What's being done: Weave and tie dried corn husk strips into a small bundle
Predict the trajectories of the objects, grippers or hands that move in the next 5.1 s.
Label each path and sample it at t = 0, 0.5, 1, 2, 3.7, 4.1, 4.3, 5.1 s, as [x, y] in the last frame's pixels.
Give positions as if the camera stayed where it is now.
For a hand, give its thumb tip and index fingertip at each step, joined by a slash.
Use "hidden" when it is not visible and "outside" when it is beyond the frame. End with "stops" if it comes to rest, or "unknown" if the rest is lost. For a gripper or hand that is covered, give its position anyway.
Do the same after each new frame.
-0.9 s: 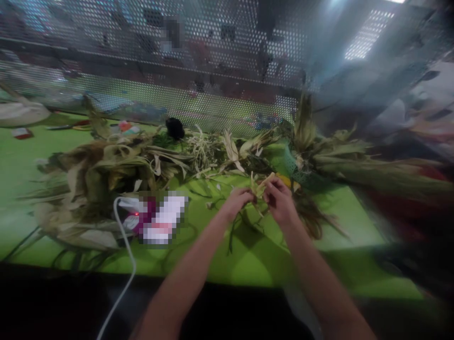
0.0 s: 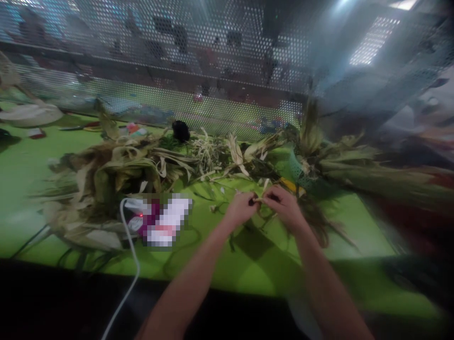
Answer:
left hand: [257, 204]/[255, 207] [258, 204]/[254, 208] [260, 206]/[260, 206] [259, 194]/[256, 196] [251, 187]/[247, 194] [262, 196]/[258, 201] [262, 198]/[258, 205] [267, 210]/[265, 210]
right hand: [263, 198]/[264, 201] [262, 199]/[263, 201] [265, 200]/[256, 196] [265, 194]/[262, 190] [265, 190]/[264, 195] [261, 192]/[260, 192] [264, 190]/[266, 195] [259, 196]/[260, 197]

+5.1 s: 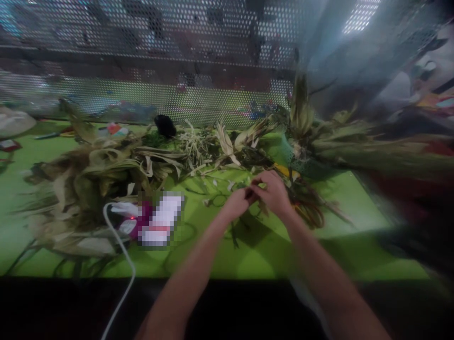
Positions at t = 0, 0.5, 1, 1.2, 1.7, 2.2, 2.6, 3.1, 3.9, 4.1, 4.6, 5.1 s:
small woven bundle of corn husk strips: [253, 187] [257, 189] [258, 188] [255, 187] [245, 184] [243, 185] [243, 182] [251, 185] [259, 189] [260, 189] [245, 182] [245, 182]
left hand: [260, 198]/[258, 199] [259, 191]/[260, 195] [258, 187]/[259, 190] [252, 182]/[255, 187] [244, 179]/[243, 183] [242, 176]/[244, 178] [242, 174]/[244, 180] [252, 180]/[248, 190] [262, 194]/[261, 196] [263, 194]/[262, 195] [245, 178]/[242, 186] [243, 176]/[240, 184]
right hand: [250, 185]/[251, 186] [261, 174]/[264, 166] [257, 177]/[261, 183] [259, 175]/[260, 183] [255, 181]/[258, 185] [247, 187]/[249, 189] [247, 185]/[248, 190] [254, 179]/[254, 181] [257, 179]/[263, 183] [259, 176]/[263, 180] [247, 186]/[253, 190] [248, 185]/[252, 188]

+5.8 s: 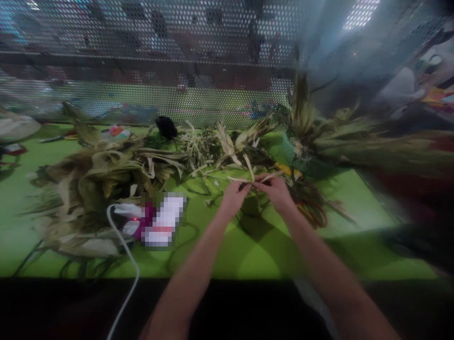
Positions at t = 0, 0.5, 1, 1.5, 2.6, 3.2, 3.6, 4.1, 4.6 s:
small woven bundle of corn husk strips: [253, 182] [256, 183] [252, 182] [255, 185] [247, 181] [252, 182] [255, 184] [247, 183] [243, 186]
right hand: [252, 184]/[255, 181] [257, 180]/[260, 179] [254, 183]/[255, 179] [260, 176]/[262, 179] [249, 185]/[253, 188] [255, 181]/[254, 181] [255, 182]/[256, 181] [249, 185]/[254, 191] [247, 191]/[242, 183]

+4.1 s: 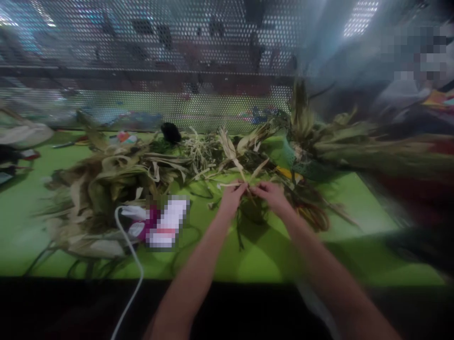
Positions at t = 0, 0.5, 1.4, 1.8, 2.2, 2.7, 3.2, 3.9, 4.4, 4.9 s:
left hand: [248, 184]/[246, 188] [247, 191]/[247, 192] [249, 183]/[245, 187] [250, 185]/[249, 188] [256, 189]/[259, 191] [248, 183]/[245, 189] [251, 188]/[248, 192] [261, 196]/[258, 196] [255, 193]/[255, 194] [251, 195]/[249, 198]
right hand: [250, 188]/[255, 194] [248, 194]/[243, 186] [254, 189]/[249, 187] [253, 190]/[250, 188] [257, 182]/[259, 185] [255, 183]/[257, 183] [257, 184]/[260, 182] [254, 187]/[254, 180] [260, 182]/[261, 180] [255, 189]/[255, 191]

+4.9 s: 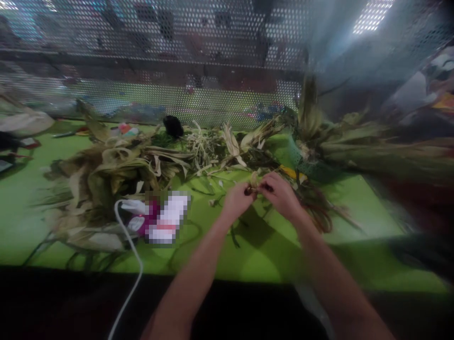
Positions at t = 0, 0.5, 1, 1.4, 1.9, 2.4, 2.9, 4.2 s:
small woven bundle of corn husk strips: [255, 186] [252, 187] [253, 189] [248, 187] [243, 187] [241, 185] [248, 184] [259, 192]
left hand: [254, 193]/[251, 197] [256, 196]/[254, 198] [258, 193]/[256, 195] [256, 187]/[251, 193] [244, 177]/[244, 180] [244, 177]/[244, 182] [251, 180]/[248, 186] [262, 198]/[261, 197]
right hand: [258, 187]/[259, 189] [256, 190]/[253, 192] [258, 189]/[252, 185] [254, 190]/[246, 185] [244, 195]/[244, 191] [248, 195]/[245, 197] [252, 186]/[254, 188] [265, 179]/[266, 178]

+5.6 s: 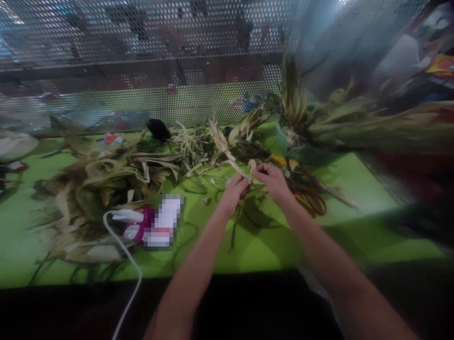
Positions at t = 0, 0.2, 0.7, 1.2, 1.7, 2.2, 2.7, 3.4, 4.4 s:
small woven bundle of corn husk strips: [251, 178] [251, 178] [244, 178] [240, 175] [239, 177] [244, 174] [246, 175] [245, 175] [249, 180]
left hand: [252, 178]/[250, 181] [251, 177]/[250, 180] [243, 176]/[239, 182] [240, 173]/[239, 178] [240, 174]/[233, 182] [243, 177]/[242, 174] [246, 179]/[243, 178] [246, 177]/[245, 183] [251, 181]/[250, 185]
right hand: [252, 173]/[256, 175] [253, 170]/[256, 173] [247, 179]/[251, 182] [247, 179]/[243, 172] [244, 182]/[241, 182] [251, 172]/[249, 170] [247, 178]/[250, 182] [246, 182]/[246, 180] [250, 176]/[250, 175]

